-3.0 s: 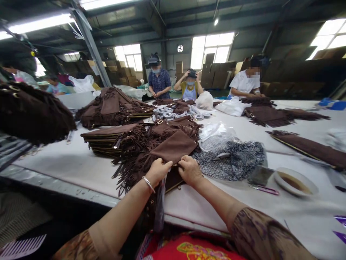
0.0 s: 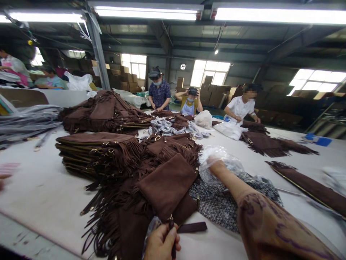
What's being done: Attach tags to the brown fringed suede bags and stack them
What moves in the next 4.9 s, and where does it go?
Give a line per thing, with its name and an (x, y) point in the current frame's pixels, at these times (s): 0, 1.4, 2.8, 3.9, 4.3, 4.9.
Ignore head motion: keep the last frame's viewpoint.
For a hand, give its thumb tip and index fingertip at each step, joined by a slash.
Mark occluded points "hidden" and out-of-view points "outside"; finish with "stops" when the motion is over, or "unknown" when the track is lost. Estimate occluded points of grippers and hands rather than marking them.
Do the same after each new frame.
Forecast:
brown fringed suede bag with strap: (169, 186) (171, 200) (173, 201) (173, 201) (171, 199) (171, 196)
translucent plastic strap sleeve: (210, 160) (193, 257) (202, 256) outside outside (189, 258)
left hand: (178, 226)/(177, 229) (192, 256)/(184, 247) (188, 250)/(185, 256) (187, 241)/(184, 243) (185, 240)/(181, 245) (183, 241)/(182, 246)
right hand: (205, 164)/(208, 162) (210, 242)/(201, 226) (205, 248)/(208, 257) outside outside (192, 253)/outside

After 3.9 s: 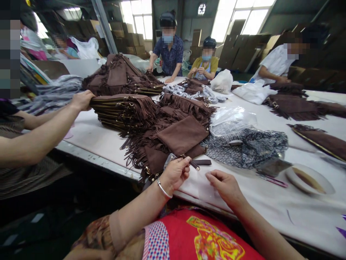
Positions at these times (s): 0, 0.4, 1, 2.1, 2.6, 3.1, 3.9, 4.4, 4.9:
brown fringed suede bag with strap: (183, 136) (181, 135) (182, 135) (159, 145) (183, 140) (185, 136) (184, 139) stops
translucent plastic strap sleeve: (204, 182) (201, 179) (193, 169) hidden (184, 174) (180, 172) (180, 180) (181, 178) (179, 171)
left hand: (192, 158)/(190, 161) (191, 157)/(188, 162) (189, 160)/(189, 164) (159, 163)/(160, 158) (186, 166)/(184, 171) unknown
right hand: (207, 175)/(208, 181) (203, 174)/(203, 179) (196, 167)/(195, 172) unknown

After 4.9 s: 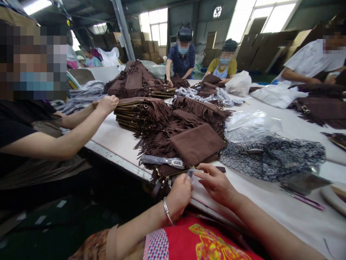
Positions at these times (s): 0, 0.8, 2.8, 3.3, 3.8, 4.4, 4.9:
left hand: (193, 175)/(194, 182) (190, 183)/(193, 185) unknown
right hand: (203, 179)/(194, 174) (191, 176)/(191, 178) (317, 166)/(319, 169) (307, 180)/(305, 182) (283, 191)/(280, 194) (194, 178)/(198, 186) (190, 178)/(198, 186)

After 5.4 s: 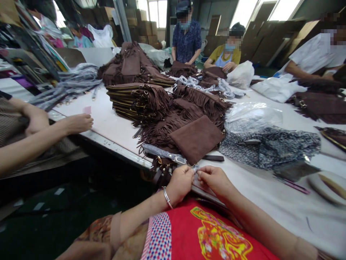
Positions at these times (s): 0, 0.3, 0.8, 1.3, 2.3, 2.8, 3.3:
brown fringed suede bag with strap: (197, 138) (197, 138) (196, 141) (197, 141) (196, 142) (200, 143) (204, 144)
translucent plastic strap sleeve: (195, 171) (197, 172) (197, 171) (204, 166) (197, 172) (202, 179) (209, 186)
left hand: (194, 171)/(193, 175) (196, 173)/(195, 176) (199, 171)/(196, 179) (203, 175)/(203, 181) (204, 175)/(205, 187) unknown
right hand: (197, 172)/(197, 175) (198, 172)/(196, 174) (198, 174)/(198, 175) (203, 170)/(200, 172) (200, 169)/(204, 181) unknown

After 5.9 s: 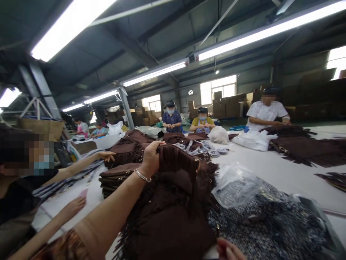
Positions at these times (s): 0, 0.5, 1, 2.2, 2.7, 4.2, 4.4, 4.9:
brown fringed suede bag with strap: (178, 170) (193, 212) (169, 208) hidden (173, 205) (173, 206) (172, 209) (170, 208)
translucent plastic strap sleeve: hidden hidden hidden hidden hidden (248, 222) (230, 248) outside
left hand: (165, 149)/(167, 145) (178, 183)/(181, 172) (147, 204)/(153, 202) unknown

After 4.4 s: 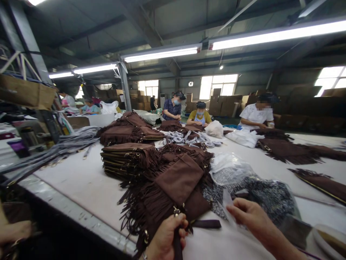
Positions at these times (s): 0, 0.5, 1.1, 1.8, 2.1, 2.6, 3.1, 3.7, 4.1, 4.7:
translucent plastic strap sleeve: (228, 206) (197, 224) (206, 241) (206, 251) (203, 245) (190, 255) outside outside outside (191, 235)
left hand: (183, 212)/(183, 215) (194, 237)/(191, 236) (184, 226)/(189, 227) (190, 221)/(191, 223) (185, 219)/(187, 219) (194, 235)/(194, 238) (178, 210)/(182, 212) (188, 218)/(191, 223) (186, 221)/(189, 225) (182, 216)/(183, 219)
right hand: (226, 204)/(237, 217) (198, 213)/(202, 222) (211, 240)/(217, 249) (205, 244)/(212, 257) (204, 247)/outside (193, 247)/(192, 253) unknown

